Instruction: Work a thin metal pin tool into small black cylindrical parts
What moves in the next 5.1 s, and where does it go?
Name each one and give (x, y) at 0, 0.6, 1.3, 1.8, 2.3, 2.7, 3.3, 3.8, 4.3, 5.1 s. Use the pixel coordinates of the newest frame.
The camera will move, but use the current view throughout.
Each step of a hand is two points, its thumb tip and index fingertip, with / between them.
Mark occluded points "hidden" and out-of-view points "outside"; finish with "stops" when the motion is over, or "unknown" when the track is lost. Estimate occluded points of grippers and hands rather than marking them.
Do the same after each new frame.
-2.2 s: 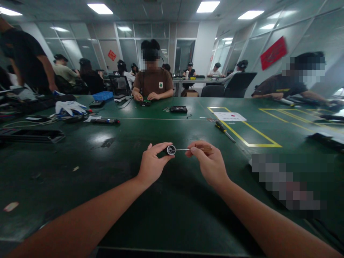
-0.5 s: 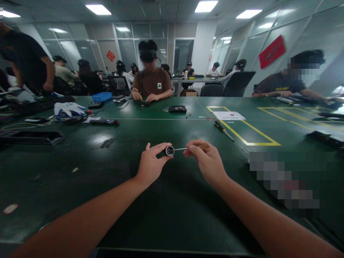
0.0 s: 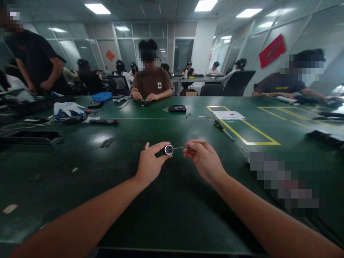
right hand: (189, 143)/(189, 144) (188, 147)/(185, 148) (188, 144)/(187, 145) (187, 149)/(185, 150) (185, 151)/(183, 152) (190, 143)/(189, 145) (185, 153)/(181, 154) (185, 149)/(183, 150) (186, 151)/(183, 152) (191, 143)/(189, 145)

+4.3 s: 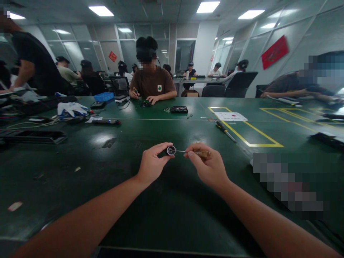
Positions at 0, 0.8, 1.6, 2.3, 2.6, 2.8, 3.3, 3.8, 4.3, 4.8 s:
right hand: (188, 152)/(185, 153) (193, 144)/(191, 145) (185, 157)/(181, 157) (193, 143)/(193, 145) (189, 150)/(186, 152) (187, 155)/(184, 156) (186, 157)/(182, 158) (184, 158)/(179, 157) (186, 149)/(183, 151) (187, 146)/(185, 148)

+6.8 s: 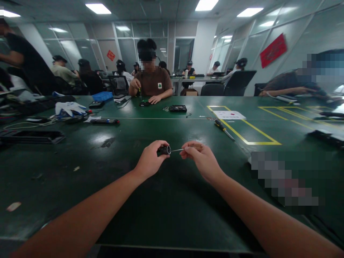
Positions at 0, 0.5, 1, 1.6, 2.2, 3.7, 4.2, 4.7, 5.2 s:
small black cylinder with silver rim: (165, 150) (165, 150) (163, 151) (163, 151) hidden hidden hidden (97, 147) (173, 155)
thin metal pin tool with amber handle: (187, 148) (191, 146) (186, 150) (196, 142) (199, 140) (197, 140) (197, 140) (197, 141) (199, 147)
tiny dark insert piece: hidden hidden (169, 150) (183, 152) hidden hidden hidden hidden hidden
left hand: (167, 155)/(169, 146) (168, 156)/(169, 146) (167, 156)/(167, 146) (165, 154)/(168, 145) (186, 154)/(183, 153) unknown
right hand: (184, 148)/(182, 149) (190, 145)/(187, 147) (184, 151)/(181, 152) (193, 142)/(190, 142) (196, 139)/(194, 140) (195, 138)/(193, 140) (195, 139)/(193, 141) (195, 138)/(195, 138) (197, 140)/(196, 143)

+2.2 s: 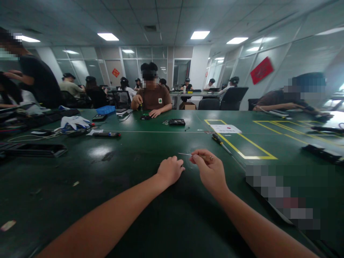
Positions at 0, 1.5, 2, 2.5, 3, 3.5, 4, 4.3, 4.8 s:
small black cylinder with silver rim: hidden hidden hidden (99, 161) (172, 170) (168, 167) stops
thin metal pin tool with amber handle: (196, 156) (194, 156) (194, 156) (194, 156) (195, 163) (186, 166) (185, 166) (183, 169) (181, 170)
right hand: (193, 155)/(191, 155) (192, 154)/(190, 155) (192, 155)/(190, 156) (191, 154)/(192, 154) (193, 157)/(192, 159) (185, 167)/(183, 164) (183, 168)/(181, 165) (180, 169)/(177, 168) (179, 172)/(176, 170)

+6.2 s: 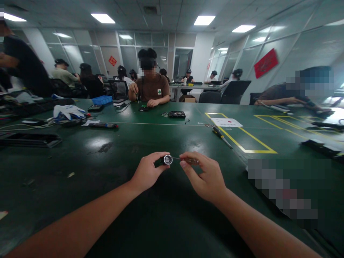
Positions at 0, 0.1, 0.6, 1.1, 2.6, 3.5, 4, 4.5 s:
small black cylinder with silver rim: (167, 160) (167, 160) (168, 160) (165, 157) (163, 155) stops
thin metal pin tool with amber handle: (185, 160) (184, 161) (184, 161) (184, 163) (177, 167) (175, 168) stops
left hand: (168, 165)/(171, 155) (168, 165)/(171, 155) (168, 165)/(170, 154) (166, 162)/(167, 152) (162, 158)/(165, 150) stops
right hand: (183, 162)/(178, 159) (182, 163)/(178, 159) (183, 163)/(179, 160) (181, 163)/(176, 160) (176, 166)/(171, 171) (172, 168)/(169, 172) (172, 170)/(168, 176) (170, 168)/(167, 174)

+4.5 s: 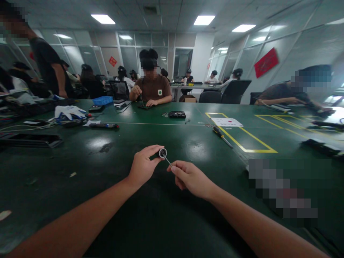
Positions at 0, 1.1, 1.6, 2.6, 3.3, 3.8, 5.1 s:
thin metal pin tool with amber handle: (173, 168) (172, 169) (172, 169) (172, 171) (171, 172) (172, 172) (182, 161)
right hand: (171, 167)/(168, 173) (169, 170)/(167, 176) (169, 169)/(167, 174) (169, 167)/(167, 173) (167, 168)/(167, 176) (168, 168)/(167, 174) (178, 164)/(175, 161)

